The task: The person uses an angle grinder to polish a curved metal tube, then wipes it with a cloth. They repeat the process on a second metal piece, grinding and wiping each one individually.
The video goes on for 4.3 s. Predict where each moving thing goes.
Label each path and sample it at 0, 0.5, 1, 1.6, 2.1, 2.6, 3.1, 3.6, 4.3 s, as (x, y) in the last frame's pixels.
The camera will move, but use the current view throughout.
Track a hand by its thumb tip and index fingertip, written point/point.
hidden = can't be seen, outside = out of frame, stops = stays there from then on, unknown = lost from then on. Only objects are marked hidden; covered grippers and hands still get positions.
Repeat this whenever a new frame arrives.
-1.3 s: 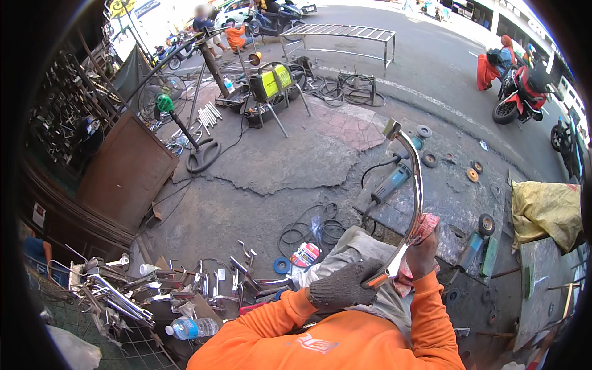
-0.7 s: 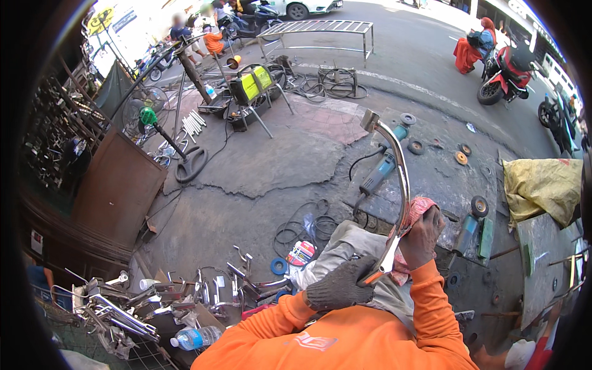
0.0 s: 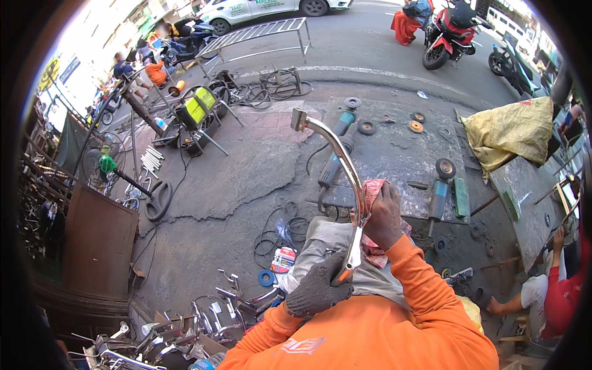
curved chrome metal tube: (356, 185) (344, 185) (340, 187) (325, 192) (342, 188) (336, 190) (314, 195) (305, 207) (336, 208)
red-pink patterned cloth: (373, 205) (370, 203) (374, 208) (355, 226) (366, 228) (371, 230) (425, 218) (398, 228) (380, 235)
left hand: (351, 287)/(351, 259) (344, 285)/(342, 263) (338, 286)/(337, 263) (323, 297)/(326, 275) (335, 291)/(331, 275) (331, 295)/(332, 276) (319, 296)/(321, 272) (321, 302)/(318, 290) (345, 311)/(344, 296)
right hand: (354, 211)/(365, 188) (350, 211)/(362, 189) (364, 206)/(368, 195) (353, 217)/(346, 199) (368, 209)/(365, 196) (381, 208)/(367, 203) (437, 210)/(422, 195) (377, 237)/(379, 210) (351, 251)/(352, 229)

